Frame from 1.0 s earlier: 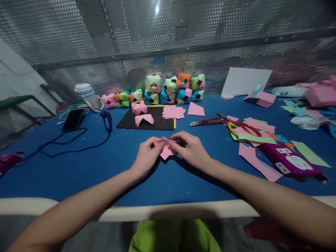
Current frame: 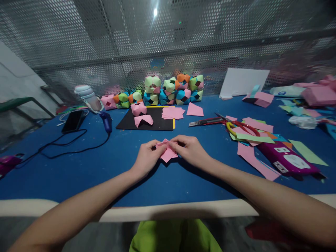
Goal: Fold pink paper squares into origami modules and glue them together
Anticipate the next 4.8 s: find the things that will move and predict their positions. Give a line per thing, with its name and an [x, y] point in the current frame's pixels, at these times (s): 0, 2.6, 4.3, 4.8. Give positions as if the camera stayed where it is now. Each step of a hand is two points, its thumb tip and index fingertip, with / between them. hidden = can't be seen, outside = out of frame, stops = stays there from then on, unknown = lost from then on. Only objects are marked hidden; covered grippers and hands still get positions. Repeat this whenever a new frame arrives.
folded pink origami module: [167, 151] hidden [112, 199] [120, 170]
blue hot glue gun: [106, 121] [105, 113] [107, 138] hidden
right hand: [170, 143]/[169, 147] [110, 122]/[110, 122] [118, 152]/[116, 144] unknown

